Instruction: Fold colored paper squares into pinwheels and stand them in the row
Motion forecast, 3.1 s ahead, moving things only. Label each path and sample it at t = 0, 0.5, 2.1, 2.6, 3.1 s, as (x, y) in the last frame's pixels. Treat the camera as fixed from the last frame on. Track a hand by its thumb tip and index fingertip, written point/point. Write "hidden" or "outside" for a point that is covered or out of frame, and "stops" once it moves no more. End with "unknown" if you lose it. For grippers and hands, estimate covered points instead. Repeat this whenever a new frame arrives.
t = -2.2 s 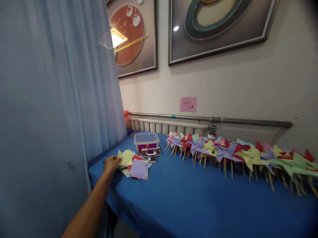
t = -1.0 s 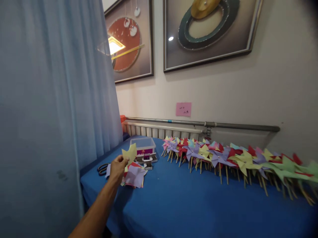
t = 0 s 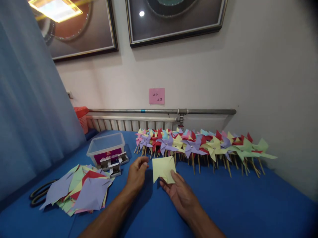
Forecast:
pale yellow pinwheel paper: (164, 169) (162, 176) (169, 174) (168, 173) (167, 178)
left hand: (149, 163)/(151, 160) (157, 171)/(154, 170) (161, 179)/(159, 181) (163, 176)/(160, 179) (162, 178)/(160, 174)

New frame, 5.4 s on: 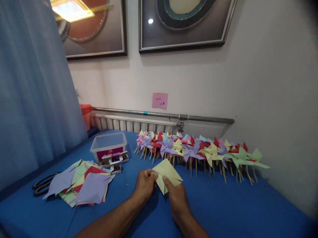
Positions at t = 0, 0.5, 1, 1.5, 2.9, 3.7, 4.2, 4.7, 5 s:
pale yellow pinwheel paper: (166, 175) (166, 174) (163, 178) (164, 179) (166, 178) (161, 179) (160, 178) (160, 181) (161, 183)
left hand: (160, 173)/(158, 177) (155, 170)/(153, 173) (159, 173)/(155, 171) (158, 174)/(156, 174) (158, 178)/(162, 179) (160, 176)/(155, 178) (159, 176)/(154, 178) (157, 179)/(154, 180) (158, 182)/(155, 182)
right hand: (162, 174)/(160, 171) (164, 173)/(162, 170) (161, 176)/(160, 174) (161, 175)/(160, 174) (164, 174)/(161, 174) (160, 176)/(158, 174) (160, 175)/(158, 174) (163, 173)/(163, 174) (168, 170)/(163, 172)

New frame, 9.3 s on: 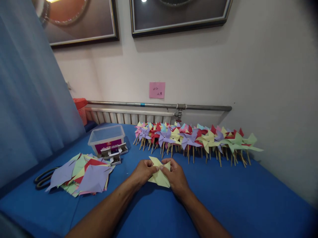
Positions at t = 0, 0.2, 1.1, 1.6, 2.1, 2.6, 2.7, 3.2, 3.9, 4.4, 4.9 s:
pale yellow pinwheel paper: (160, 172) (160, 172) (156, 167) (157, 168) (157, 169) (158, 169) (159, 170) (158, 169) (154, 160) stops
left hand: (161, 167)/(154, 170) (161, 167)/(154, 170) (157, 164)/(151, 166) (159, 165)/(153, 167) (159, 165)/(154, 167) (159, 164)/(155, 168) (159, 164)/(156, 168) (160, 167)/(154, 168) (155, 161)/(151, 163) (156, 162)/(152, 165) (157, 162)/(152, 166)
right hand: (160, 165)/(162, 162) (159, 165)/(162, 162) (159, 165)/(159, 168) (159, 165)/(163, 172) (157, 165)/(160, 160) (159, 166)/(161, 160) (159, 166)/(161, 160) (159, 166)/(160, 159) (156, 169)/(154, 169) (159, 165)/(159, 172) (159, 165)/(159, 171)

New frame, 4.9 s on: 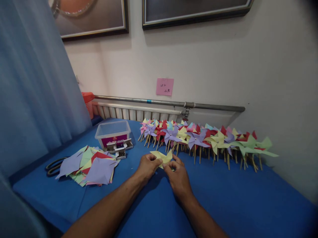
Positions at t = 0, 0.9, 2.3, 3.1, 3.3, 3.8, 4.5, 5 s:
pale yellow pinwheel paper: (162, 159) (165, 163) (169, 160) (168, 160) (171, 158) (171, 159) (168, 159) (169, 159)
left hand: (163, 160)/(158, 163) (166, 163)/(161, 166) (166, 163)/(162, 163) (167, 166)/(164, 164) (154, 152)/(152, 153) (151, 162)/(153, 164) (120, 154)/(120, 155) (120, 153)/(120, 152)
right hand: (164, 163)/(165, 169) (165, 160)/(163, 161) (167, 159)/(167, 158) (168, 159)/(168, 159) (171, 157)/(171, 158) (170, 158)/(171, 159) (169, 158)/(168, 161) (169, 158)/(169, 163)

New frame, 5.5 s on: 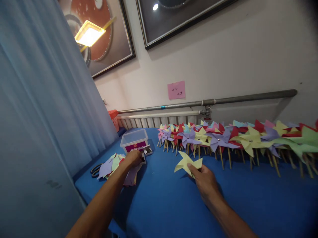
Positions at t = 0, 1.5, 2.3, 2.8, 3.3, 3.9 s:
pale yellow pinwheel paper: hidden (193, 162) (186, 165) (185, 167) (185, 168) (182, 166)
left hand: (140, 160)/(141, 161) (165, 169)/(168, 171) (173, 163)/(173, 165) (179, 169)/(181, 169) (179, 168)/(181, 169) (181, 167)/(178, 162)

